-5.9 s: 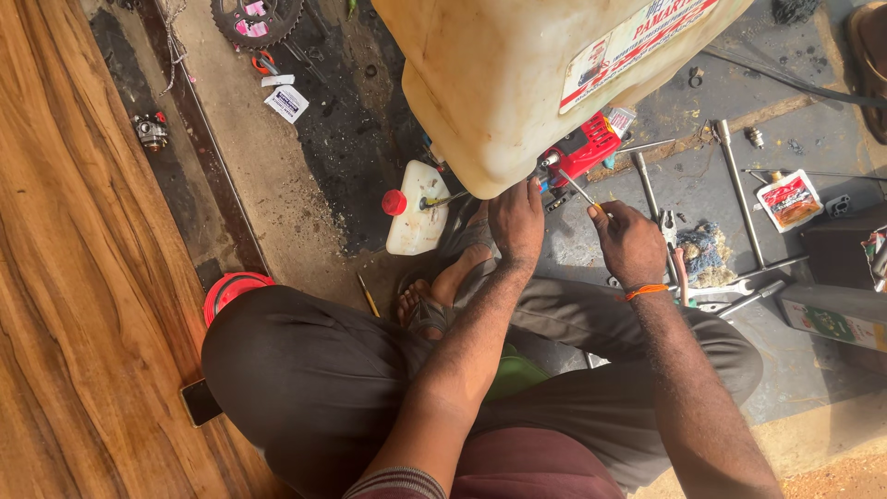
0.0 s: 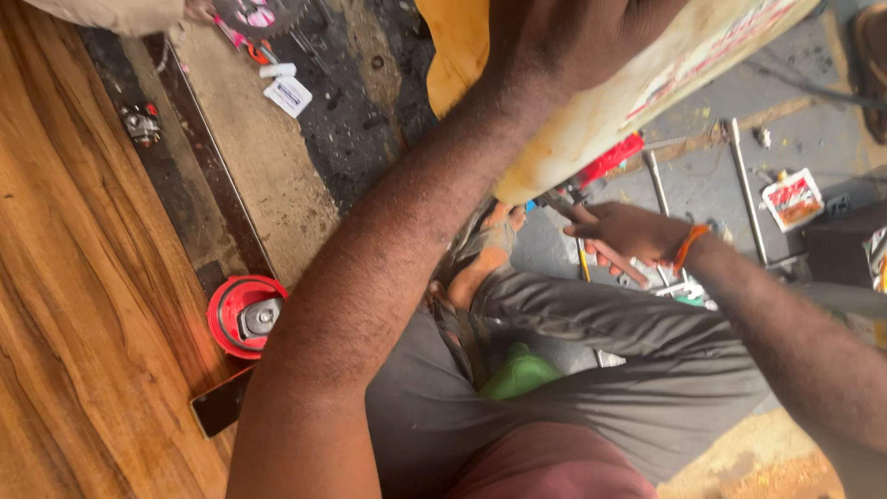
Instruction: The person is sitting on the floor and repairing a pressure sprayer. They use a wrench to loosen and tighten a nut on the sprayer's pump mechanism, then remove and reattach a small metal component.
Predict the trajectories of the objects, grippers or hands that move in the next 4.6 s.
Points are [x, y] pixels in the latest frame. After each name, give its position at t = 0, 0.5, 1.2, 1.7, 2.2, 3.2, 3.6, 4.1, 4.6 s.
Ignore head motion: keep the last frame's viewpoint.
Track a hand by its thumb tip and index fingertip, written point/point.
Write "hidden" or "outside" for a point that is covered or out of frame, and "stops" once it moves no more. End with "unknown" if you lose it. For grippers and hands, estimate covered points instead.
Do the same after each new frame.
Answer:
pressure sprayer with yellowed tank and red engine: [610, 90] [611, 88] [550, 120] stops
pliers with pinkish handles: [589, 233] [619, 293] [572, 271] [615, 254] stops
left hand: outside [646, 104]/[642, 71] [539, 211]/[551, 213] [562, 227]/[560, 232] [554, 233]/[540, 227] [567, 146]/[565, 144] [555, 156]/[560, 154] [556, 167]/[559, 164] [558, 170]/[564, 164]
right hand: [576, 231]/[589, 243] [623, 292]/[604, 298] [563, 285]/[574, 280] [604, 252]/[615, 241] [551, 190]/[559, 173] [566, 195]/[578, 193] [601, 239]/[602, 225] [560, 245]/[574, 243] [549, 229]/[554, 230]

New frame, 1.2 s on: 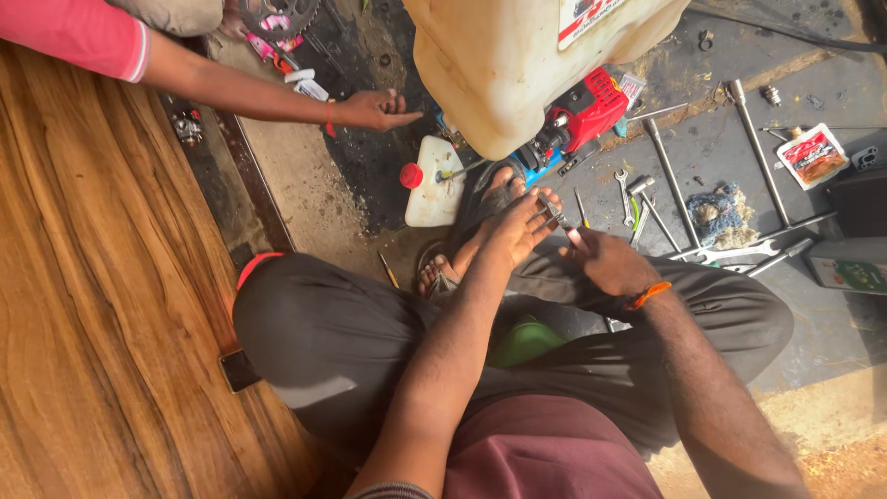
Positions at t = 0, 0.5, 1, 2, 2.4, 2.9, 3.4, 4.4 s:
pliers with pinkish handles: [571, 236] [620, 223] [615, 218] stops
small metal spring clip: [542, 200] hidden hidden hidden hidden hidden hidden [567, 149]
left hand: [538, 183]/[551, 185] [567, 202]/[565, 207] [560, 209]/[547, 206] [559, 116]/[558, 115] [549, 127]/[555, 126] [551, 138]/[556, 137] [554, 141]/[561, 137] [555, 132]/[562, 132]
right hand: [564, 251]/[577, 249] [610, 222]/[623, 213] [543, 156]/[551, 140] [558, 160]/[572, 160] [606, 210]/[608, 198] [565, 218]/[580, 217] [552, 203]/[558, 205] [574, 144]/[572, 143]

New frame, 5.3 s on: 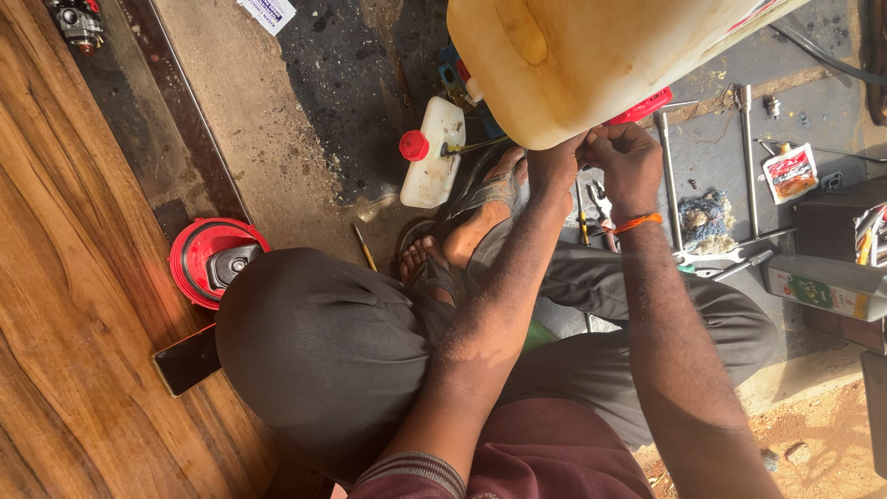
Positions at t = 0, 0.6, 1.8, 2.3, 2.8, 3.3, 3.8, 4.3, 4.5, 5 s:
right hand: [592, 131]/[593, 131] [595, 135]/[583, 137] [604, 136]/[596, 138] [599, 133]/[590, 140] [599, 135]/[591, 146] [599, 136]/[591, 142] [594, 134]/[589, 139] [590, 137]/[586, 140] [588, 138]/[587, 140] [576, 147]/[582, 140]

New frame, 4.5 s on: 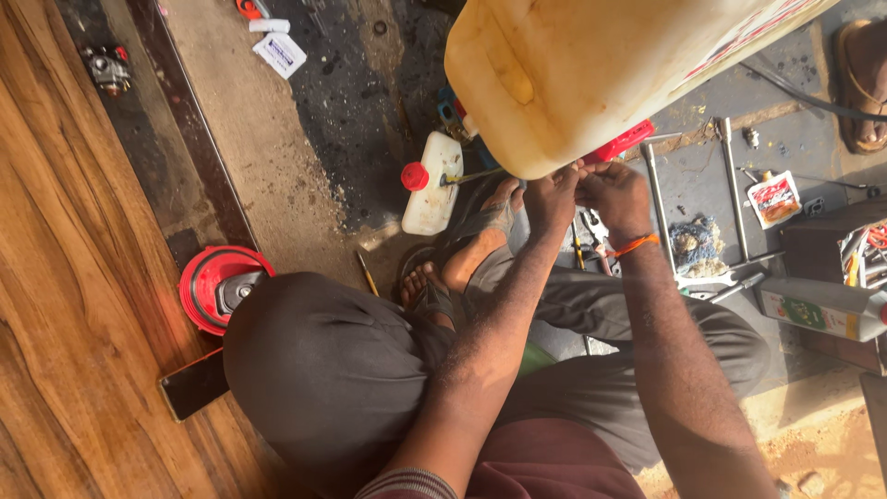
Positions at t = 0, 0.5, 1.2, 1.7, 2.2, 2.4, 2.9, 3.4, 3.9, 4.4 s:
small metal spring clip: [579, 166] [569, 167] [564, 168] [564, 170] [569, 170] [569, 170] [569, 171] [574, 166] [565, 150] [560, 148]
left hand: [579, 155]/[583, 154] [565, 153]/[561, 153] [561, 156]/[560, 157] [560, 156]/[561, 153] [566, 156]/[564, 151] [567, 159]/[568, 156] [565, 159]/[569, 158] [570, 158]/[572, 157] [561, 142]/[570, 138] [555, 143]/[564, 142]
right hand: [579, 167]/[579, 168] [569, 175]/[575, 168] [572, 162]/[569, 161] [576, 167]/[570, 168] [576, 163]/[574, 166] [576, 163]/[575, 165] [575, 166]/[574, 169] [579, 163]/[584, 164] [568, 155]/[569, 153] [570, 153]/[566, 157]

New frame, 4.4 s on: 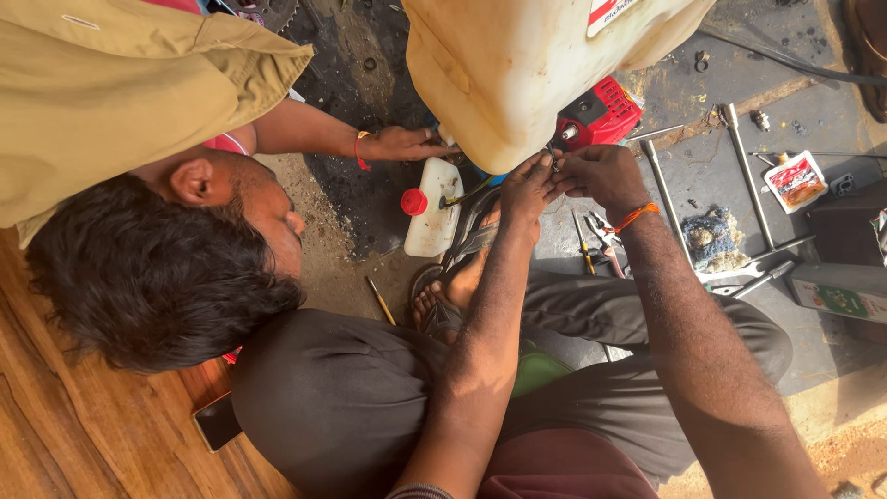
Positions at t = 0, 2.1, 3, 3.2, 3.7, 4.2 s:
left hand: [549, 153]/[559, 150] [561, 116]/[573, 119] [545, 137]/[550, 134] [548, 137]/[551, 135] [555, 148]/[557, 141] [561, 153]/[562, 151]
right hand: [566, 160]/[563, 164] [561, 138]/[556, 140] [573, 158]/[567, 154] [574, 152]/[564, 154] [574, 163]/[568, 162] [576, 165]/[570, 171]

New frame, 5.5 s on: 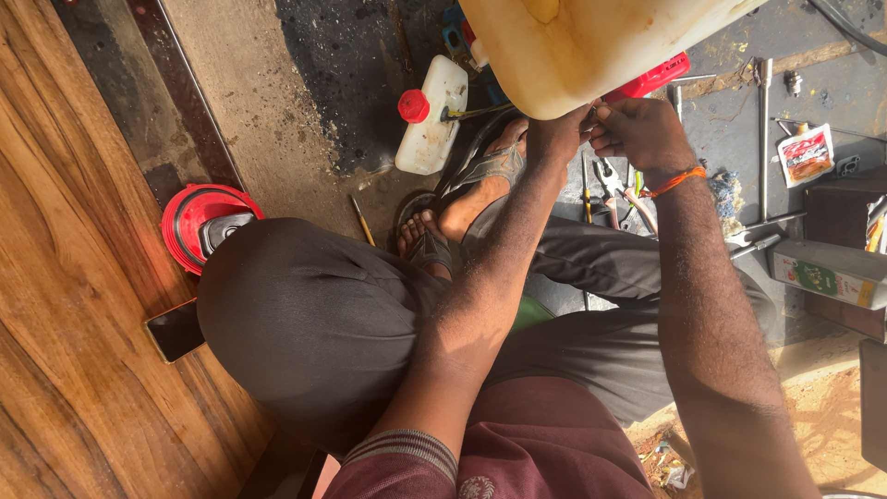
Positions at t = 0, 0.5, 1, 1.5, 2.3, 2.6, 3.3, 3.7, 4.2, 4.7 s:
small metal spring clip: [596, 108] [597, 107] [596, 107] [596, 106] [594, 103] [593, 104] [598, 104] [597, 104] [584, 116] [579, 121]
left hand: [595, 87]/[598, 94] [594, 94]/[598, 93] [594, 93]/[597, 98] [592, 100]/[591, 101] [594, 95]/[597, 97] [594, 96]/[600, 103] [599, 97]/[603, 98] [598, 93]/[602, 94] [584, 99]/[593, 100] [578, 103]/[592, 108]
right hand: [600, 107]/[592, 118] [604, 108]/[602, 119] [603, 109]/[601, 121] [598, 110]/[598, 121] [597, 105]/[595, 118] [595, 107]/[596, 121] [604, 109]/[605, 118] [601, 104]/[609, 111] [582, 123]/[591, 116] [588, 118]/[581, 123]

